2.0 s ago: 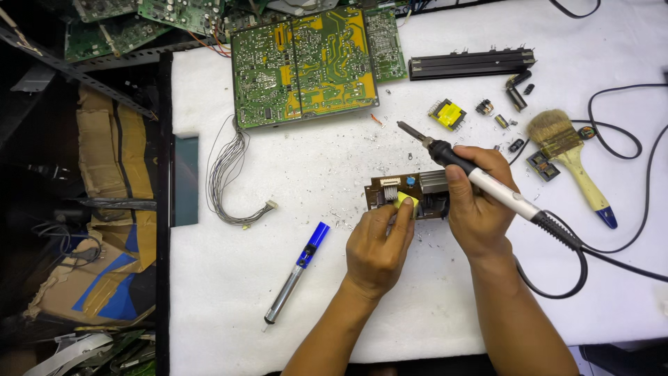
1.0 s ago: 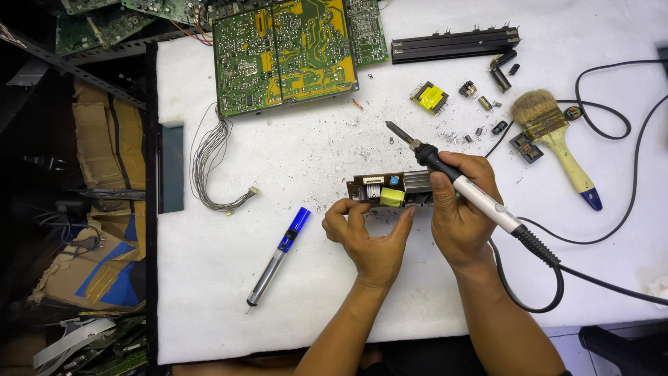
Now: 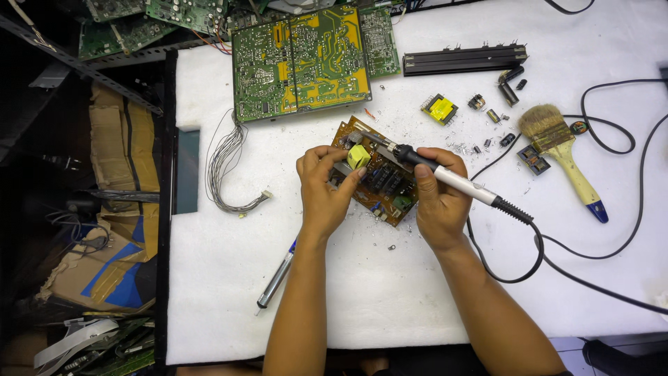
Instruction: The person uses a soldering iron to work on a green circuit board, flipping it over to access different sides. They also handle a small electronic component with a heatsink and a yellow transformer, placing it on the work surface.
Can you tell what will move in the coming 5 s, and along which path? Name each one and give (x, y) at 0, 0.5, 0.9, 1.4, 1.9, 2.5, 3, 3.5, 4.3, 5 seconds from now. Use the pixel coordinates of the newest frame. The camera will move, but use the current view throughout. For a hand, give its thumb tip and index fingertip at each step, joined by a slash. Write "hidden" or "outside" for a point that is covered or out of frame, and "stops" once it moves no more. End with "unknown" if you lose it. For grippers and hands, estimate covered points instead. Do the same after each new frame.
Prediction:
green and brown circuit board with heatsink and yellow transformer: (376, 172) (372, 174) (376, 168) (367, 168) (364, 168) (364, 169) (368, 167) (370, 165) (361, 169) (357, 171)
white and black soldering iron: (447, 176) (444, 204) (453, 197) (432, 149) (397, 124) (379, 108) (389, 84) (394, 88) (416, 158) (405, 174)
left hand: (365, 177)/(351, 164) (363, 182)/(348, 170) (360, 180)/(348, 163) (355, 179)/(342, 166) (355, 180)/(340, 167) (355, 180)/(340, 169) (357, 177)/(342, 165) (360, 174)/(345, 162) (355, 182)/(338, 169) (357, 180)/(338, 172)
right hand: (427, 171)/(427, 159) (416, 193)/(417, 181) (435, 190)/(435, 178) (393, 145)/(398, 142) (359, 128)/(371, 132) (344, 123)/(360, 122) (351, 104)/(379, 117) (357, 108)/(376, 115) (377, 166)/(389, 135) (370, 179)/(389, 144)

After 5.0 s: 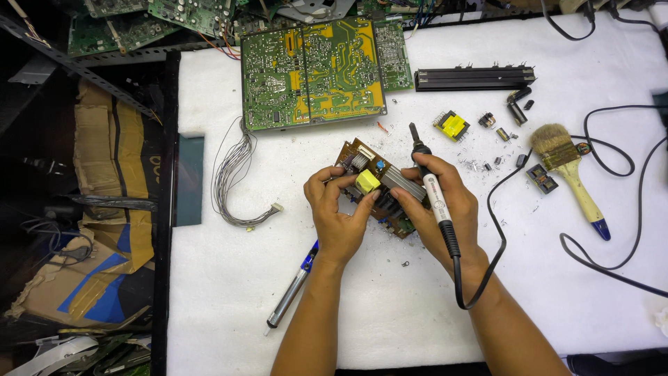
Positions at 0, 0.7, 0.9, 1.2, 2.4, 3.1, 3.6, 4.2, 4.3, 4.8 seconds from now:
green and brown circuit board with heatsink and yellow transformer: (381, 188) (367, 177) (358, 170) (356, 173) (355, 170) (355, 198) (363, 199) stops
white and black soldering iron: (434, 194) (424, 203) (409, 212) (402, 220) (411, 219) (417, 257) (437, 257) (439, 254) stops
left hand: (378, 197)/(359, 188) (357, 193)/(335, 176) (350, 194)/(333, 175) (331, 189)/(332, 182) (352, 195)/(343, 183) (360, 234)/(305, 155) (377, 238)/(314, 153) (373, 235)/(316, 163) stops
right hand: (396, 197)/(419, 163) (379, 205)/(416, 171) (371, 208)/(398, 190) (370, 217)/(390, 205) (379, 215)/(402, 198) (390, 242)/(396, 235) (406, 243)/(414, 239) (404, 245)/(417, 234) stops

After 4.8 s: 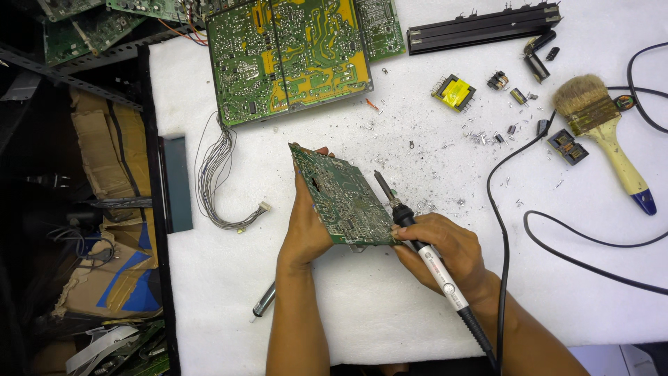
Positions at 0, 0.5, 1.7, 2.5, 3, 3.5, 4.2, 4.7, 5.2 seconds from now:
green and brown circuit board with heatsink and yellow transformer: (344, 198) (342, 199) (307, 195) stops
white and black soldering iron: (431, 258) (431, 253) (439, 166) (435, 167) (432, 168) (431, 166) (437, 181) stops
left hand: (364, 228)/(300, 158) (366, 227)/(286, 159) (332, 209)/(237, 172) (324, 209)/(238, 169) (322, 210)/(235, 171) (324, 208)/(236, 167) (325, 208)/(235, 168) stops
right hand: (395, 246)/(400, 236) (397, 241)/(404, 231) (419, 169)/(405, 166) (415, 171)/(402, 171) (412, 172)/(399, 173) (408, 173)/(397, 174) (406, 185)/(399, 182) (402, 191)/(395, 186) (401, 189)/(394, 185)

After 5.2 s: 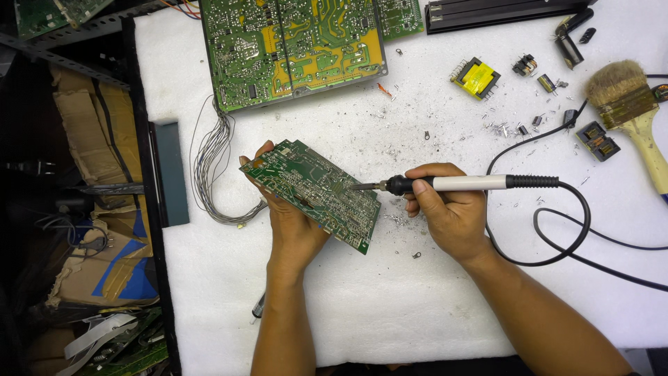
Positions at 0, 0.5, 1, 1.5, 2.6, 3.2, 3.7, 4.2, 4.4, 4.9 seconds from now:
white and black soldering iron: (454, 183) (451, 173) (448, 164) (449, 166) (450, 164) (456, 169) (453, 171) (449, 161) (446, 155) (442, 149)
left hand: (331, 205)/(236, 168) (329, 206)/(236, 167) (331, 207)/(235, 166) (337, 208)/(239, 164) (341, 209)/(242, 172) (337, 209)/(245, 165) (337, 210)/(245, 166) (337, 210)/(245, 166) (338, 212)/(242, 167) (344, 216)/(244, 164)
right hand: (419, 186)/(410, 181) (418, 179)/(408, 177) (416, 175)/(407, 174) (412, 177)/(403, 174) (419, 172)/(409, 168) (427, 176)/(416, 172) (422, 178)/(412, 175) (414, 174)/(406, 171) (408, 170)/(403, 166) (403, 167)/(402, 165)

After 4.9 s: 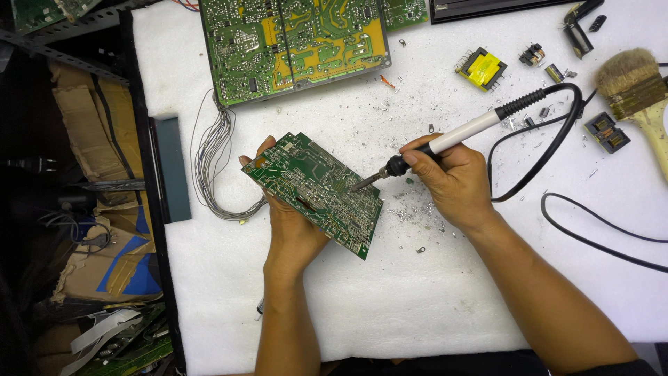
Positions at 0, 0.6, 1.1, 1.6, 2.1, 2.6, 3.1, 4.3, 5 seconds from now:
white and black soldering iron: (449, 141) (451, 150) (454, 147) (453, 153) (458, 157) (456, 158) (456, 160) (456, 156) (458, 164)
left hand: (349, 210)/(247, 158) (349, 209)/(246, 161) (341, 206)/(247, 161) (335, 203)/(252, 158) (335, 199)/(254, 156) (321, 204)/(266, 177) (321, 205)/(263, 178) (346, 208)/(247, 161) (343, 207)/(249, 161)
right hand: (409, 160)/(407, 158) (406, 167)/(402, 159) (412, 164)/(405, 156) (412, 175)/(407, 165) (423, 166)/(414, 166) (422, 166)/(411, 167) (422, 168)/(411, 169) (422, 165)/(413, 166) (415, 172)/(407, 172)

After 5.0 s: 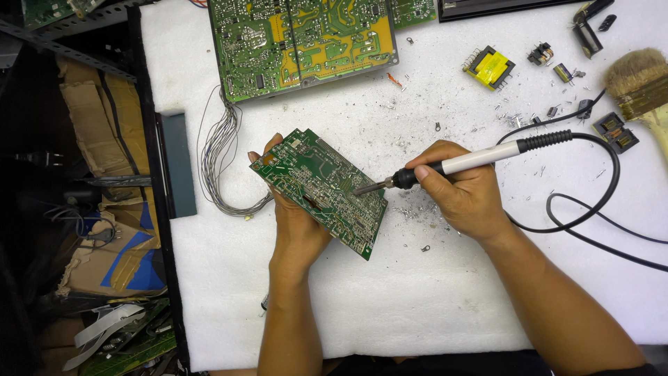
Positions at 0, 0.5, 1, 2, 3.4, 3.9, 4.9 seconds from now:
white and black soldering iron: (462, 163) (463, 171) (465, 178) (466, 178) (469, 178) (467, 178) (465, 169)
left hand: (347, 205)/(253, 157) (345, 201)/(262, 153) (344, 205)/(264, 151) (347, 208)/(263, 154) (349, 207)/(254, 151) (348, 210)/(254, 154) (343, 211)/(274, 161)
right hand: (419, 170)/(411, 170) (420, 179)/(412, 177) (421, 184)/(413, 180) (424, 182)/(415, 176) (434, 179)/(424, 178) (431, 180)/(421, 179) (415, 181)/(405, 174)

